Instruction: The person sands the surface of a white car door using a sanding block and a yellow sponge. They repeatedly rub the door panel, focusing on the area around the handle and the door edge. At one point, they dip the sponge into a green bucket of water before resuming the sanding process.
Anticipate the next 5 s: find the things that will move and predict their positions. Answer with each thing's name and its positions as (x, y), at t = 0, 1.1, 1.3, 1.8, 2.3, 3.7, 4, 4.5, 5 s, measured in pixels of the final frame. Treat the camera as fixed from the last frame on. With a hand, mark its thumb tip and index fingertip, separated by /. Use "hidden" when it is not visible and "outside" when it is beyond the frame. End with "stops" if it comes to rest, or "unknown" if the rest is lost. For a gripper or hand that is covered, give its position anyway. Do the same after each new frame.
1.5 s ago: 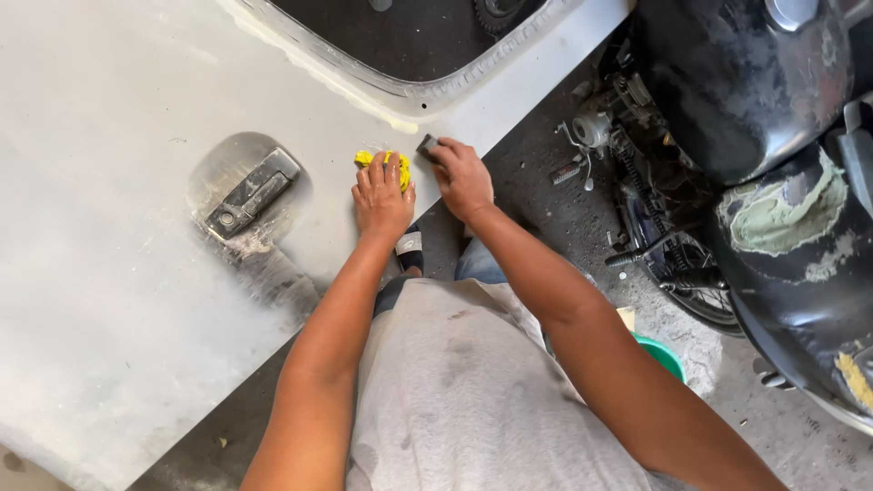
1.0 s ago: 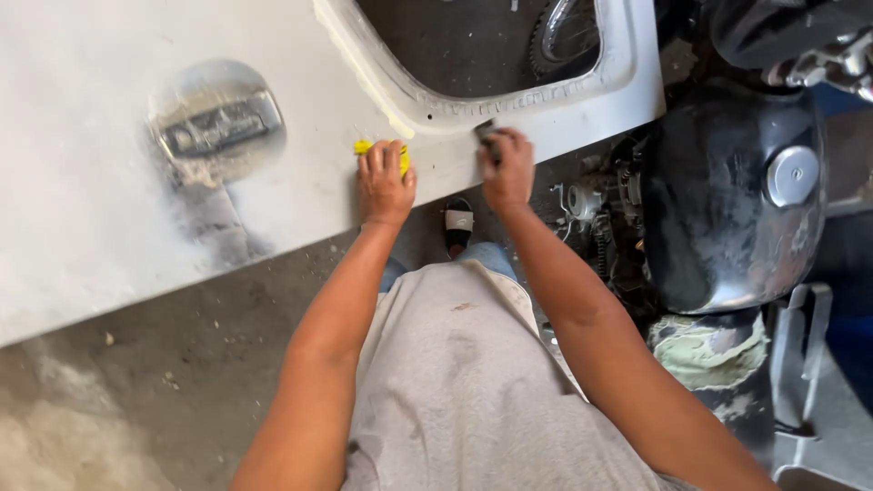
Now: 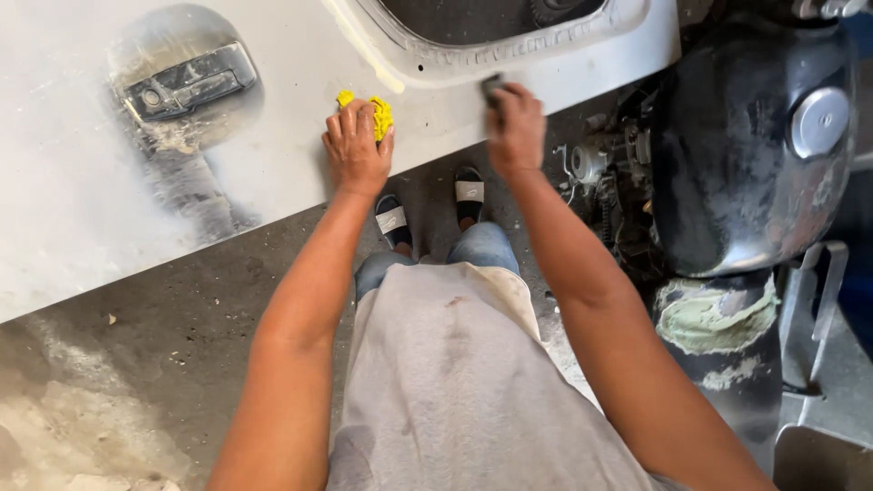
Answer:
yellow sponge with dark pad: (371, 115) (376, 120) (372, 121) (365, 120) (368, 118) (366, 116) (420, 109) (435, 105) (434, 104)
dark sanding block: (492, 93) (433, 123) (565, 84) (552, 74) (556, 78) (558, 73) (501, 82) (512, 77) (520, 84)
left hand: (393, 134)/(372, 106) (382, 119)/(366, 109) (390, 123)/(369, 111) (392, 130)/(370, 108) (392, 130)/(371, 108) (387, 124)/(368, 105) (440, 118)/(426, 97) (454, 114)/(441, 92) (454, 116)/(441, 92)
right hand: (490, 112)/(495, 94) (442, 149)/(438, 126) (556, 98)/(568, 80) (544, 88)/(555, 70) (543, 92)/(554, 77) (556, 86)/(555, 75) (500, 108)/(502, 90) (523, 89)/(528, 69) (533, 92)/(530, 78)

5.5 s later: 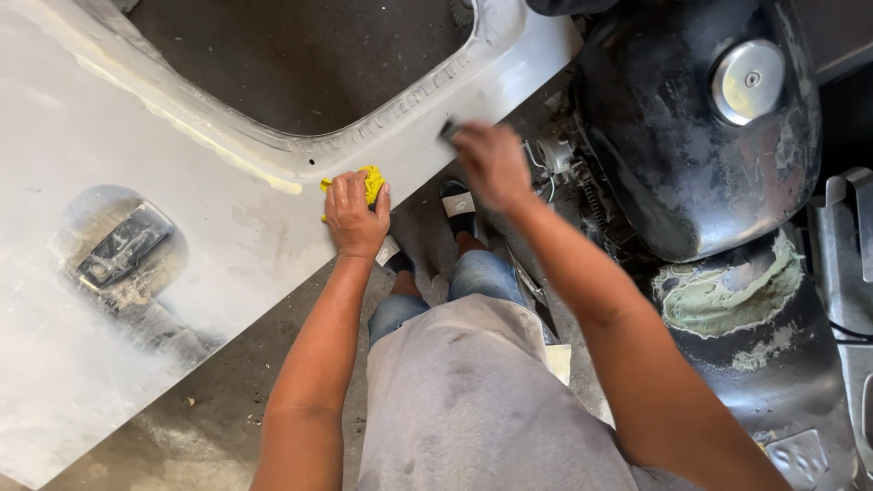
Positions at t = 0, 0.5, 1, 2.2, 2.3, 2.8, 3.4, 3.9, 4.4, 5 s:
yellow sponge with dark pad: (362, 185) (371, 179) (513, 95) (336, 219) (327, 226) (320, 221) (314, 223) stops
dark sanding block: (452, 132) (453, 138) (577, 156) (460, 97) (373, 161) (409, 121) (361, 163) (447, 103) (467, 114) (461, 117)
left hand: (386, 188)/(364, 173) (393, 181)/(375, 164) (528, 120)/(533, 104) (351, 226)/(333, 212) (342, 230)/(323, 218) (335, 227)/(313, 216) (329, 226)/(307, 216) stops
right hand: (459, 151)/(451, 143) (455, 161)/(454, 142) (570, 163)/(582, 149) (461, 116)/(460, 100) (391, 180)/(375, 167) (415, 144)/(405, 130) (381, 183)/(363, 169) (457, 132)/(450, 115) (473, 135)/(460, 118) (466, 136)/(457, 120)

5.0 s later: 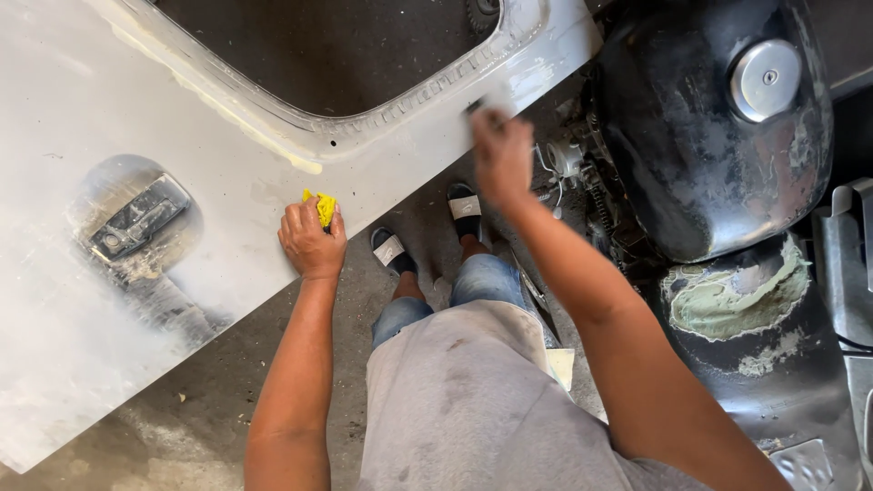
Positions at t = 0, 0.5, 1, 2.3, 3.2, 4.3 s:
yellow sponge with dark pad: (323, 209) (324, 207) (327, 204) (303, 203) stops
dark sanding block: (476, 110) (403, 133) (414, 114) (361, 154) (334, 218) (339, 219)
left hand: (337, 209)/(316, 199) (339, 209)/(316, 197) (342, 209)/(321, 198) (319, 211)/(299, 198) (320, 211)/(299, 202) (318, 220)/(300, 196)
right hand: (479, 130)/(472, 113) (414, 157)/(402, 138) (413, 139)/(408, 117) (386, 178)/(358, 159) (346, 240)/(333, 227) (357, 239)/(339, 222)

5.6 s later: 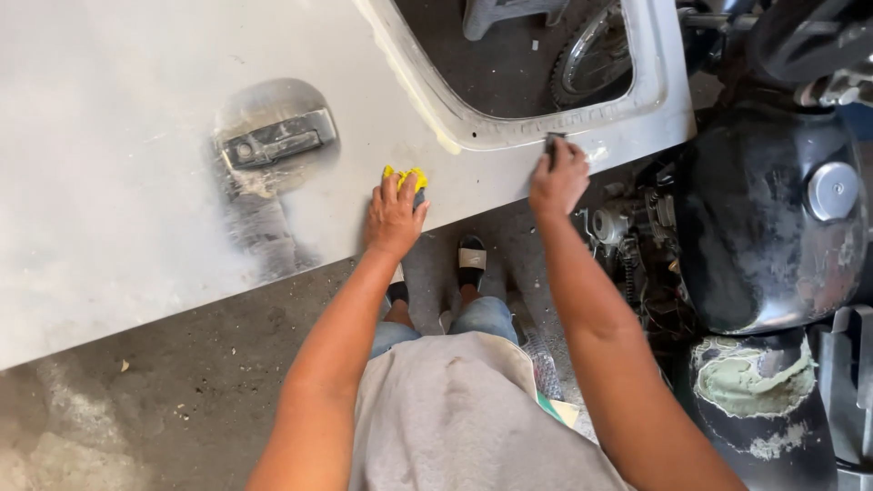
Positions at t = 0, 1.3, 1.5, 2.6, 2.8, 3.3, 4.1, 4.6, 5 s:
yellow sponge with dark pad: (408, 183) (412, 183) (413, 181) (565, 166) (577, 178) (501, 152) (372, 188) stops
dark sanding block: (554, 146) (450, 200) (559, 164) (621, 194) (634, 178) (595, 149) (501, 153) (457, 188) (409, 219)
left hand: (427, 207)/(414, 176) (428, 203)/(414, 173) (429, 203)/(415, 173) (582, 177)/(582, 169) (575, 189)/(574, 180) (520, 165)/(514, 148) (386, 195)/(370, 179) stops
right hand: (544, 158)/(556, 140) (460, 217)/(456, 196) (540, 185)/(547, 165) (613, 200)/(630, 181) (625, 186)/(642, 165) (587, 161)/(595, 141) (502, 171)/(496, 154) (466, 206)/(453, 192) (433, 230)/(422, 211)

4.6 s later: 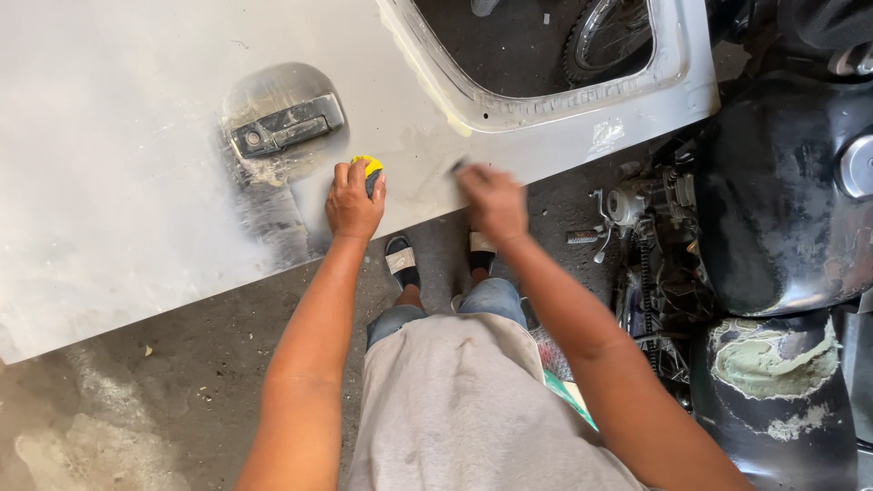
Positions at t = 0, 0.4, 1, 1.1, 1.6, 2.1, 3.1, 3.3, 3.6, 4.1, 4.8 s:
yellow sponge with dark pad: (368, 172) (368, 173) (421, 183) (454, 192) (429, 110) (346, 201) (347, 209) stops
dark sanding block: (460, 169) (411, 202) (492, 157) (541, 143) (483, 165) (366, 176) (387, 213) (421, 199) (461, 186) (472, 184) (375, 231)
left hand: (384, 179)/(367, 163) (383, 179)/(366, 163) (434, 192)/(425, 181) (460, 204)/(451, 195) (433, 125)/(423, 107) (357, 204)/(341, 191) (358, 210)/(340, 198) stops
right hand: (469, 188)/(456, 174) (436, 213)/(424, 193) (496, 176)/(487, 159) (533, 160)/(535, 141) (486, 189)/(484, 166) (396, 185)/(379, 164) (399, 233)/(387, 214) (436, 223)/(416, 205) (457, 208)/(453, 193) (468, 203)/(464, 185) (397, 249)/(383, 231)

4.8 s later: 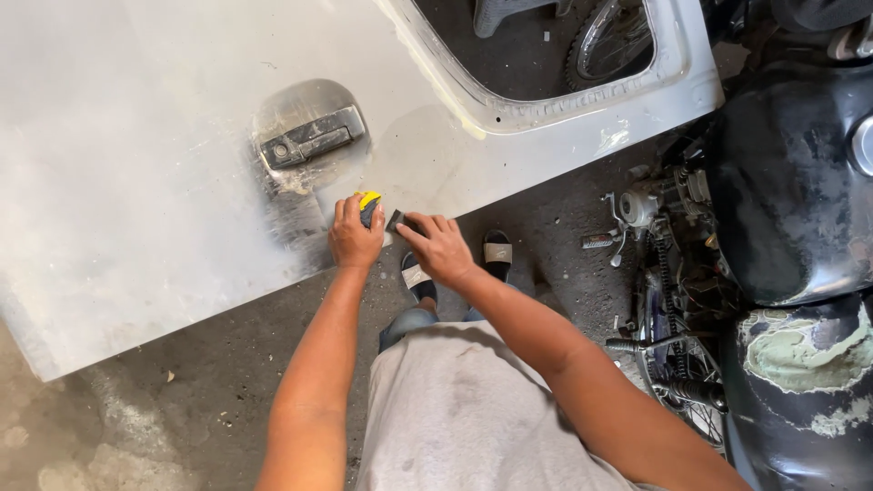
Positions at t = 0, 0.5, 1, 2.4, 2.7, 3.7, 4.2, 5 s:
yellow sponge with dark pad: (368, 206) (368, 206) (369, 204) (367, 206) (368, 206) (363, 204) (363, 202) (538, 152)
dark sanding block: (397, 222) (398, 211) (418, 204) (535, 133) (405, 175) (420, 186) (448, 147) (608, 121)
left hand: (381, 207)/(362, 196) (380, 206)/(362, 195) (381, 205)/(363, 194) (380, 207)/(360, 194) (380, 207)/(362, 193) (377, 205)/(358, 192) (377, 203)/(357, 191) (552, 168)/(546, 152)
right hand: (418, 240)/(405, 221) (420, 240)/(400, 216) (432, 228)/(420, 209) (525, 147)/(534, 128) (422, 193)/(410, 174) (436, 207)/(422, 192) (451, 165)/(445, 148) (601, 136)/(611, 117)

